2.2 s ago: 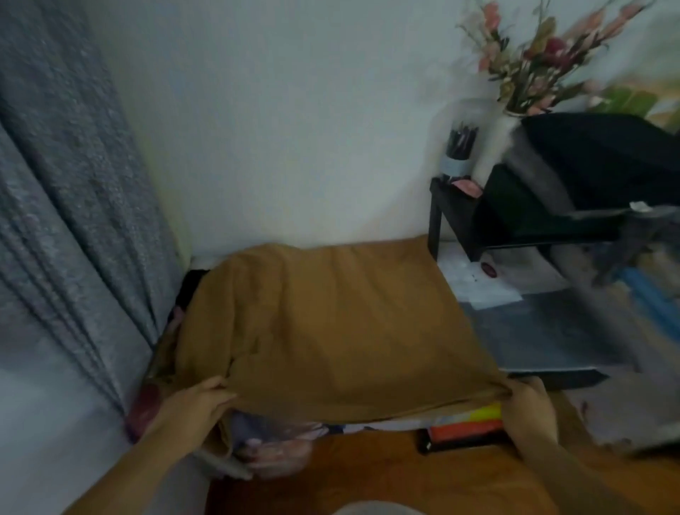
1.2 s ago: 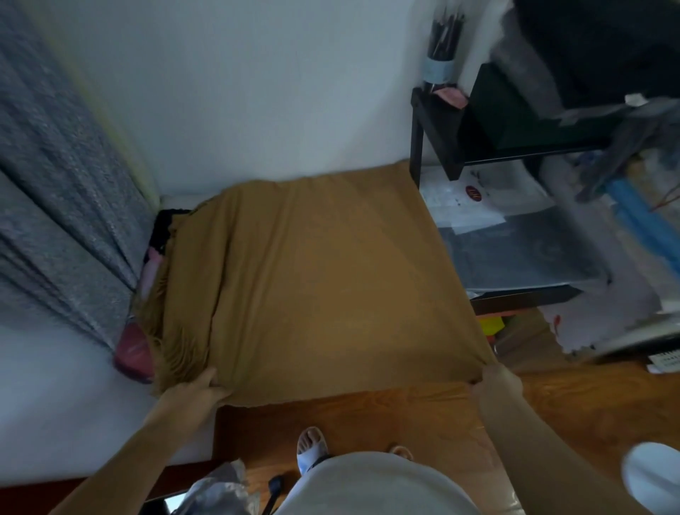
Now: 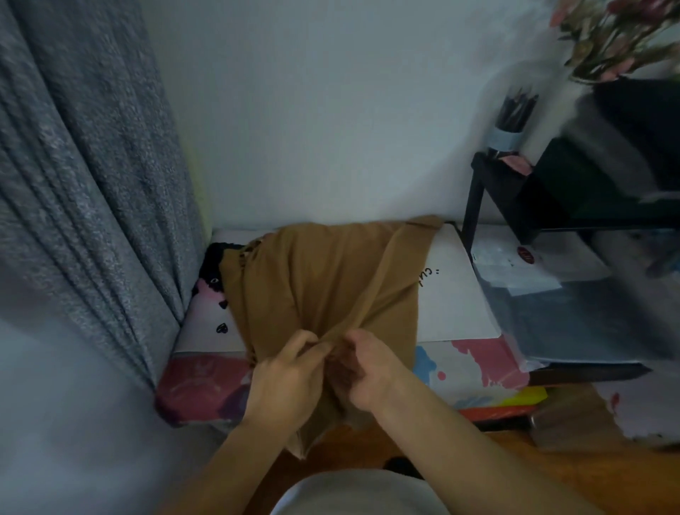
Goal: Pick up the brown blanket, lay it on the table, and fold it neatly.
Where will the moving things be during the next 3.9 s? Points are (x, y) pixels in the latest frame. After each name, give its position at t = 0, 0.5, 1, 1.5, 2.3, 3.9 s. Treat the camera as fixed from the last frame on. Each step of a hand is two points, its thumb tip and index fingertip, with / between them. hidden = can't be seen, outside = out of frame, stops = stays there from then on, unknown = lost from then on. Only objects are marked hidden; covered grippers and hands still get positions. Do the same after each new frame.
brown fringed blanket: (327, 297) (325, 303) (340, 271) (349, 271) (307, 175) (465, 318)
left hand: (317, 359)/(328, 348) (291, 352)/(302, 339) (296, 335)/(313, 315) (280, 214)/(296, 206) outside (31, 27)/(25, 38)
right hand: (340, 334)/(330, 343) (406, 270)/(406, 275) (342, 339)/(324, 326) (360, 256)/(359, 246) (409, 148)/(411, 141) unknown

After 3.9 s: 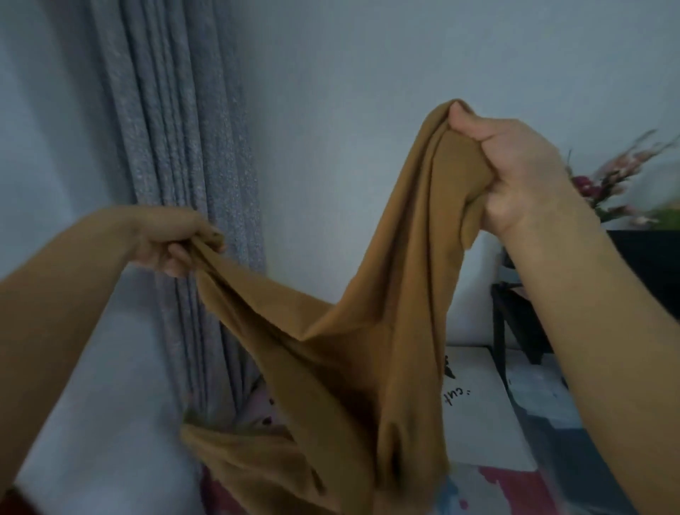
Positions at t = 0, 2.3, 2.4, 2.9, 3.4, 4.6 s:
brown fringed blanket: (367, 366) (373, 280) (373, 280) (361, 353) (358, 414) (398, 410)
left hand: (217, 243)/(216, 248) (271, 150)/(277, 143) (272, 158)/(277, 149) (264, 260)/(267, 249) (233, 433)/(241, 423) (409, 439)/(402, 441)
right hand: (443, 111)/(431, 127) (478, 162)/(471, 174) (478, 164)/(479, 170) (473, 275)/(473, 272) (522, 450)/(519, 448) (548, 481)/(560, 485)

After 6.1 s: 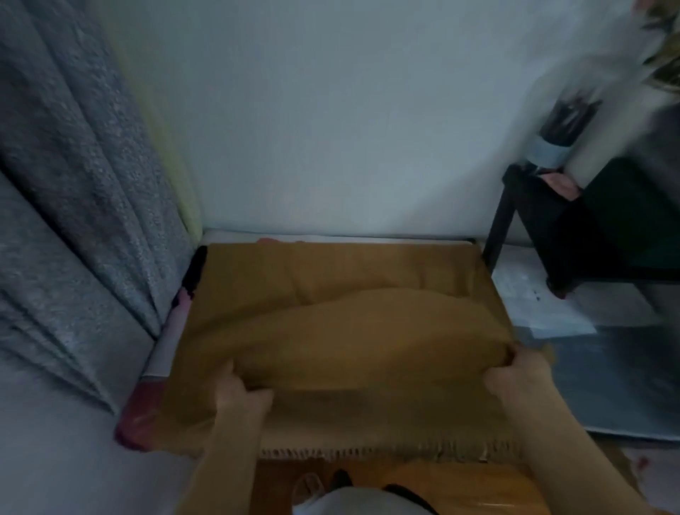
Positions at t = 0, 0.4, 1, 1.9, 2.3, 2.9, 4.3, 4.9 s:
brown fringed blanket: hidden (343, 307) (359, 335) (344, 333) (347, 334) (343, 333) (352, 332) (328, 334)

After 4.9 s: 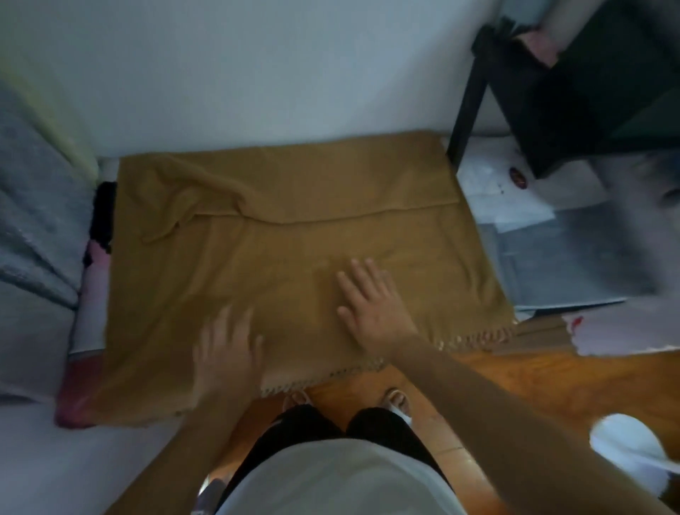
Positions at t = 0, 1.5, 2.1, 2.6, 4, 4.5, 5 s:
brown fringed blanket: (292, 265) (307, 254) (327, 272) (319, 278) (326, 275) (318, 267) (317, 257)
left hand: (250, 337)/(239, 311) (123, 194)/(133, 192) (133, 375)/(140, 364) (102, 384)/(107, 376) (146, 408)/(107, 392) (126, 309)/(115, 306) (147, 181)/(148, 175)

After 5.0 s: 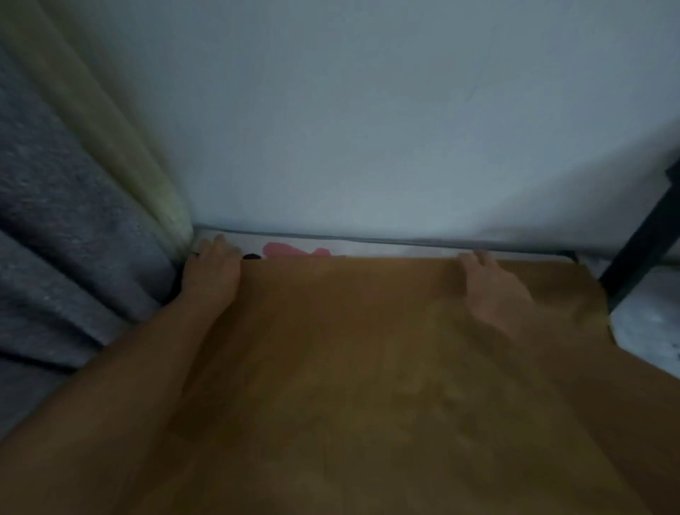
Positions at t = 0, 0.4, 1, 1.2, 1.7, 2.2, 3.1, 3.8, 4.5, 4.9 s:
brown fringed blanket: (393, 393) (396, 379) (381, 378) (372, 385) (357, 408) (360, 405) (355, 437) (364, 402) (350, 390) (368, 391)
left hand: (229, 265)/(232, 255) (227, 264)/(227, 262) (314, 437)/(305, 390) (215, 442)/(199, 406) (163, 497)/(174, 492) (157, 472)/(157, 465) (125, 393)/(138, 360) (146, 462)/(152, 439) (305, 507)/(311, 448) (338, 482)/(336, 440)
right hand: (477, 284)/(463, 252) (494, 270)/(504, 270) (436, 424)/(446, 390) (555, 448)/(579, 421) outside outside (600, 459)/(586, 458) outside outside (465, 434)/(475, 401)

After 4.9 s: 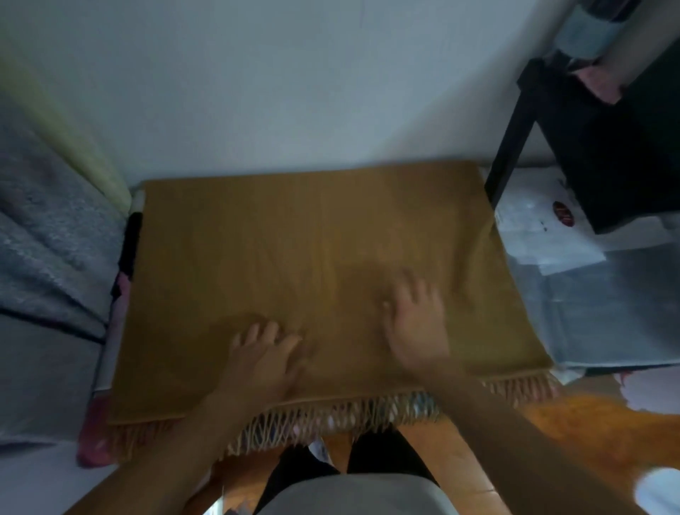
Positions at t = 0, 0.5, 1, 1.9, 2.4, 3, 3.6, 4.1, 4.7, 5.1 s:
brown fringed blanket: (319, 292) (331, 282) (336, 262) (335, 292) (322, 327) (296, 353) (283, 354) (284, 358) (298, 354) (292, 344)
left hand: (305, 360)/(300, 336) (309, 347)/(305, 330) (230, 214)/(211, 199) (233, 229)/(242, 218) (161, 288)/(166, 295) (231, 294)/(237, 295) (247, 379)/(242, 366) (253, 384)/(255, 363) (265, 390)/(269, 365) (265, 400)/(265, 379)
right hand: (394, 305)/(400, 281) (413, 205)/(425, 193) (406, 181)/(410, 177) (412, 247)/(390, 230) (487, 243)/(480, 237) (355, 286)/(359, 294) (259, 376)/(271, 365) (269, 366)/(268, 370) (273, 378)/(266, 381) (311, 287)/(320, 247)

